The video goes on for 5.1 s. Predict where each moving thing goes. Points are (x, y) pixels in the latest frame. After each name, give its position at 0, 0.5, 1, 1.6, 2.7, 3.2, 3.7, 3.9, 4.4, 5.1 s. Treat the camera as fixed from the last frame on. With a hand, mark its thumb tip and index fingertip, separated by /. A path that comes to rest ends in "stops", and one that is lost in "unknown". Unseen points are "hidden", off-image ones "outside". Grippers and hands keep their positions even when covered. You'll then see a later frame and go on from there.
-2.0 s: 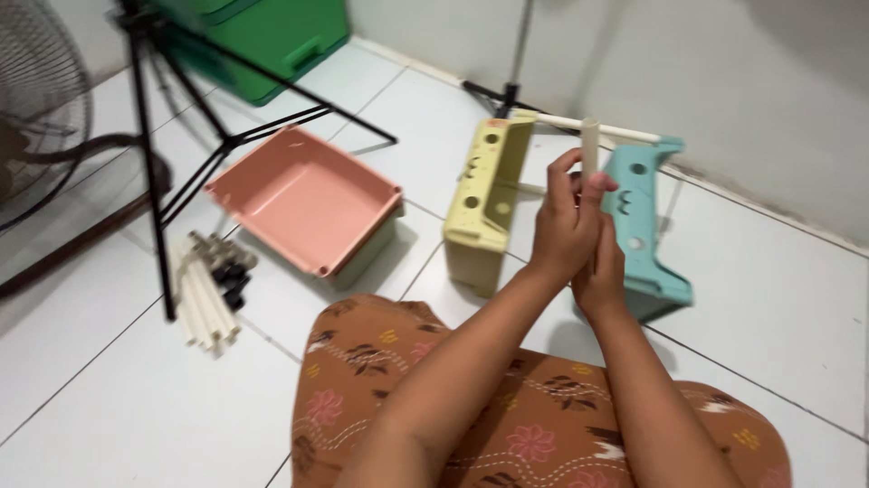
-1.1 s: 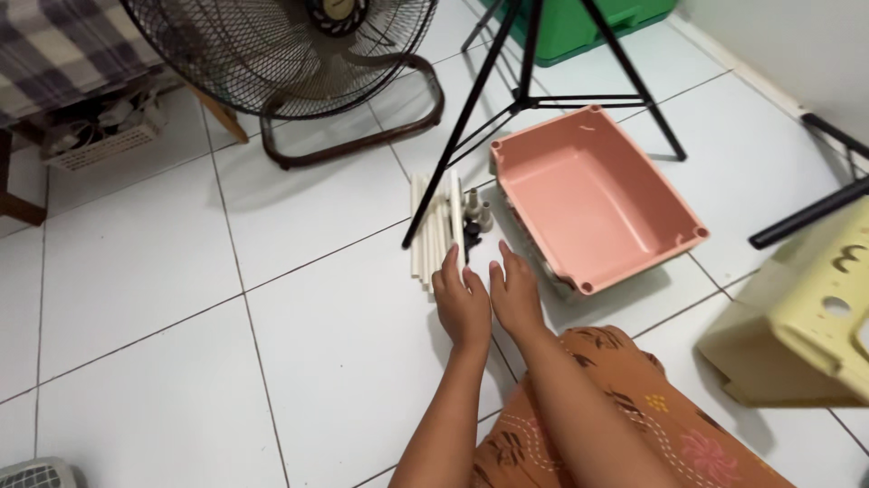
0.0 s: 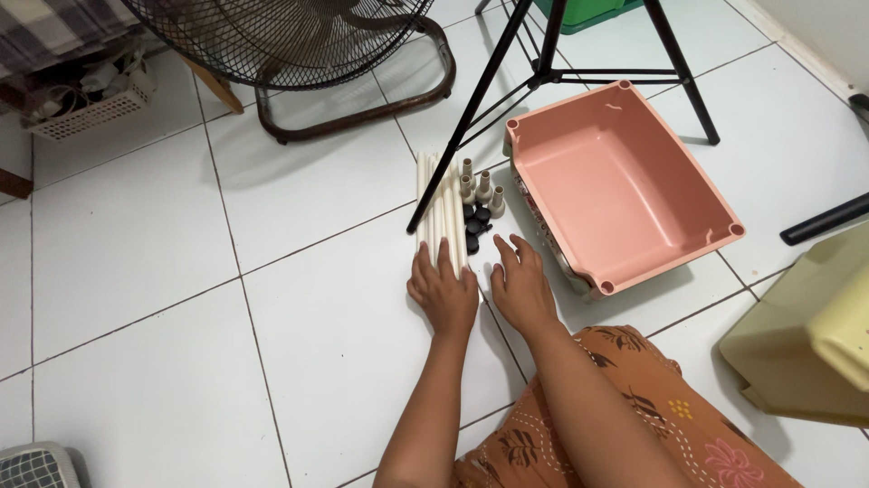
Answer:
yellow plastic bin: (807, 332) (807, 332) (807, 332) (807, 332) (824, 317) (798, 312) outside (867, 266) outside outside
left hand: (464, 271)/(444, 243) (447, 292)/(454, 293) (451, 286)/(458, 278) (525, 272)/(531, 255) (827, 336)/(864, 257) (819, 306)/(829, 263) (803, 314)/(824, 285) (798, 320)/(792, 305) outside outside
right hand: (497, 269)/(497, 238) (496, 269)/(496, 238) (495, 271)/(494, 240) (534, 274)/(532, 232) outside outside outside outside outside outside

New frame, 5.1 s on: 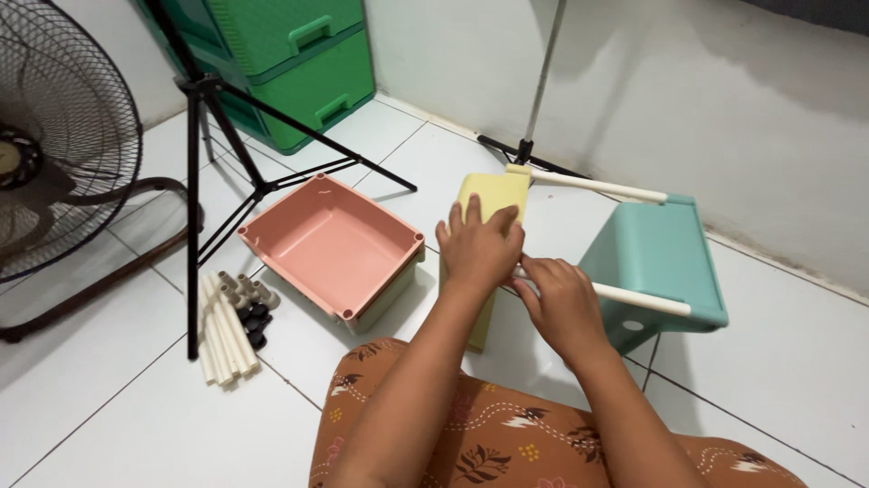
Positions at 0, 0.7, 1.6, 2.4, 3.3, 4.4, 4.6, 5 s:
teal plastic bin: (654, 271) (654, 271) (654, 271) (654, 271) (676, 279) (659, 251) stops
white plastic tube: (606, 291) (609, 295) (609, 292) (613, 289) (600, 280) (605, 267) stops
left hand: (517, 228)/(514, 209) (518, 226)/(514, 205) (517, 225)/(513, 204) (514, 221)/(511, 201) (589, 288)/(578, 276) (625, 281)/(615, 266) stops
right hand: (513, 284)/(521, 262) (511, 277)/(518, 262) (513, 277)/(517, 260) (510, 278)/(518, 266) (643, 306)/(660, 267) (639, 293)/(655, 255) stops

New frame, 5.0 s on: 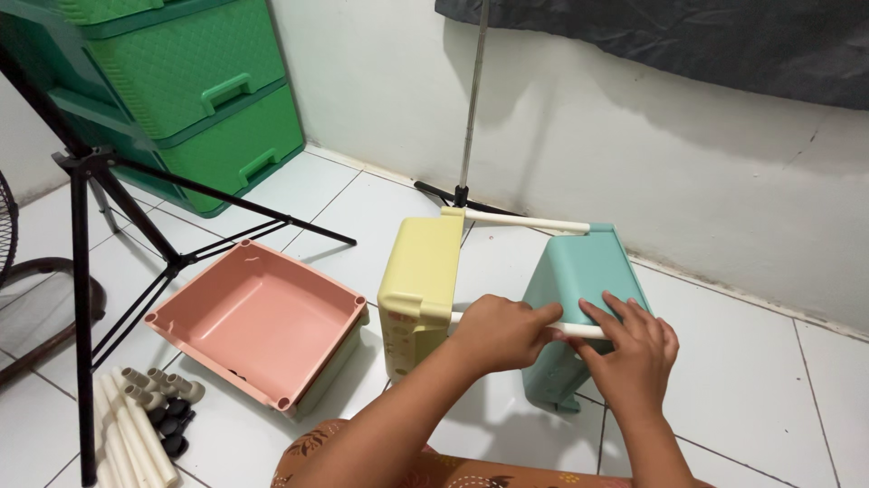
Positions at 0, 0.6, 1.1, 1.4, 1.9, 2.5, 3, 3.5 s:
teal plastic bin: (581, 308) (582, 310) (582, 311) (583, 313) (592, 315) (595, 316) (596, 320) (575, 334)
white plastic tube: (532, 325) (531, 326) (527, 327) (523, 329) (526, 325) (527, 333) (518, 329) (441, 318)
left hand: (558, 335)/(546, 318) (556, 328)/(536, 325) (575, 347)/(559, 314) (575, 343)/(569, 311) (579, 337)/(567, 312) (570, 334)/(555, 335) (559, 346)/(547, 321) (429, 340)/(415, 317)
right hand: (568, 345)/(580, 308) (570, 344)/(581, 309) (572, 347)/(580, 307) (571, 345)/(579, 306) (568, 340)/(582, 309) (569, 340)/(588, 307) (571, 346)/(586, 308) (502, 299)/(498, 280)

